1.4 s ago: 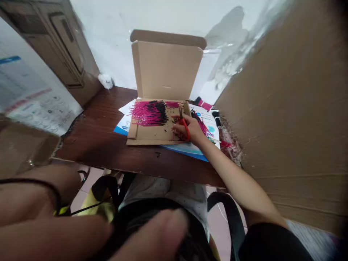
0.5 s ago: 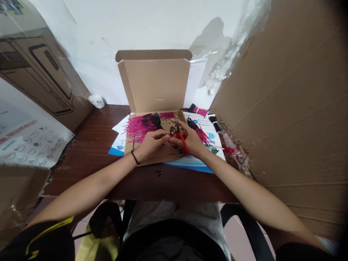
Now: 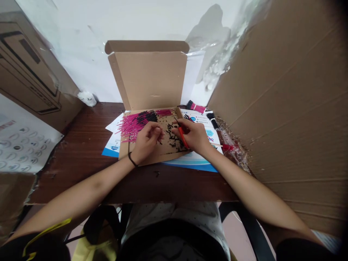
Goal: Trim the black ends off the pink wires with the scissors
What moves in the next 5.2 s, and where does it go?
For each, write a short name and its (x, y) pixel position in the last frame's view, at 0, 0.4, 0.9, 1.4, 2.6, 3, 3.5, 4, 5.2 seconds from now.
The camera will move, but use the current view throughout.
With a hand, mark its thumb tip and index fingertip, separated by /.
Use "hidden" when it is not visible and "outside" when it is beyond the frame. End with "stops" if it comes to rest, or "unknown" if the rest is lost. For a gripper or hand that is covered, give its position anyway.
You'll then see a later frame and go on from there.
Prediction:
red-handled scissors: (181, 131) (175, 139) (174, 140) (173, 140) (176, 137) (173, 139) (173, 140) (173, 141) (193, 122)
pink wire with black end: (162, 130) (165, 132) (166, 133) (165, 133) (166, 133) (165, 131) (166, 133) (166, 133) (191, 116)
left hand: (160, 127)/(161, 129) (165, 131)/(163, 131) (166, 133)/(163, 133) (166, 134)/(163, 134) (166, 133)/(162, 132) (165, 133)/(161, 132) (166, 135)/(162, 133) (167, 134)/(163, 133) (155, 137)/(157, 139)
right hand: (172, 130)/(172, 122) (167, 137)/(170, 131) (165, 140)/(168, 132) (166, 140)/(167, 132) (169, 135)/(172, 129) (167, 138)/(168, 130) (167, 140)/(169, 133) (167, 139)/(168, 134) (193, 121)/(192, 117)

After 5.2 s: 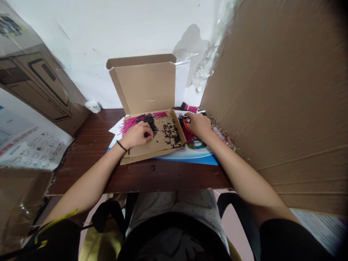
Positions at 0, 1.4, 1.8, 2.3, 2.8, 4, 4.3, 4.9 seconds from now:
red-handled scissors: (185, 121) (168, 138) stops
left hand: (152, 136)/(154, 138) (159, 130)/(159, 131) stops
right hand: (185, 120)/(185, 117) (162, 136)/(167, 134) (162, 135)/(167, 132) stops

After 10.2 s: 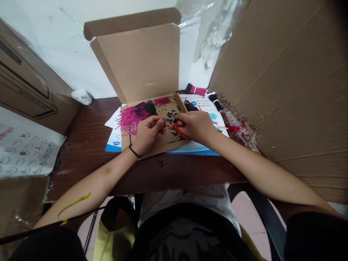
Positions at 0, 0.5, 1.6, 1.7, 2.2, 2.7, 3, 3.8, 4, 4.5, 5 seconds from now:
red-handled scissors: (176, 126) (175, 127) (178, 124) (180, 120) (181, 119) (181, 117) (180, 119) (192, 113) (190, 112) (176, 125) (176, 128)
pink wire with black end: (165, 120) (165, 121) (164, 122) (162, 125) (162, 118) (157, 113) (163, 117) (190, 105) hidden hidden hidden
left hand: (165, 119)/(165, 122) (165, 120)/(165, 123) (162, 117)/(161, 119) (156, 113)/(156, 115) (156, 112)/(160, 116) (162, 120)/(161, 108) (161, 118)/(163, 119) (155, 126)/(156, 129) (156, 123)/(158, 125) (164, 119)/(164, 124) (166, 121)/(166, 124)
right hand: (171, 123)/(178, 122) (170, 125)/(175, 122) (170, 123)/(178, 123) (170, 120)/(174, 120) (166, 125)/(167, 118) (168, 123)/(169, 115) (166, 126)/(170, 116) (193, 109)/(193, 106) (191, 107)/(192, 105) (170, 125)/(174, 122) (168, 127)/(173, 125)

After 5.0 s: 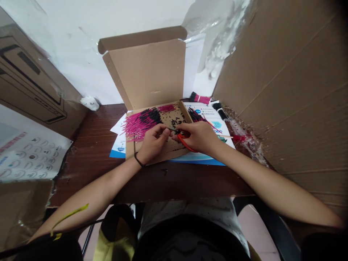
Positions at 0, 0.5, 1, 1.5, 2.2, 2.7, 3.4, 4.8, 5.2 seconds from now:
red-handled scissors: (180, 136) (181, 136) (180, 136) (181, 134) (181, 133) (181, 133) (180, 135) (197, 117) (194, 120)
pink wire with black end: (170, 130) (171, 130) (170, 129) (170, 128) (167, 128) (168, 128) (170, 128) (195, 111) hidden
left hand: (171, 129)/(170, 132) (171, 130)/(171, 133) (169, 128)/(169, 131) (169, 128)/(170, 132) (166, 126)/(168, 130) (168, 126)/(167, 130) (170, 128)/(167, 129) (157, 116)/(156, 133) (156, 136)/(158, 139)
right hand: (173, 135)/(178, 132) (175, 135)/(182, 134) (174, 135)/(178, 131) (176, 133)/(182, 131) (175, 131)/(181, 130) (175, 131)/(180, 128) (173, 135)/(178, 131) (199, 115)/(196, 112) (194, 118)/(195, 117)

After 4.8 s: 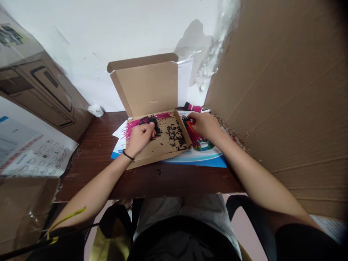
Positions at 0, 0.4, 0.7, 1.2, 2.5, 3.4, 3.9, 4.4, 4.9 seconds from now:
red-handled scissors: (189, 123) (186, 127) (184, 128) (180, 131) (174, 138) stops
left hand: (153, 123)/(153, 137) (153, 140)/(155, 142) (160, 133)/(161, 135) (164, 132)/(163, 132) (165, 131)/(166, 134) (164, 131)/(166, 134) (164, 131)/(165, 135) (165, 132)/(166, 134) (166, 134)/(166, 135)
right hand: (190, 122)/(188, 119) (186, 125)/(187, 124) (186, 126)/(186, 124) (181, 128)/(181, 126) (168, 136)/(174, 134) (170, 136)/(174, 133) (168, 137)/(173, 135) (170, 137)/(176, 137) (164, 142)/(163, 126)

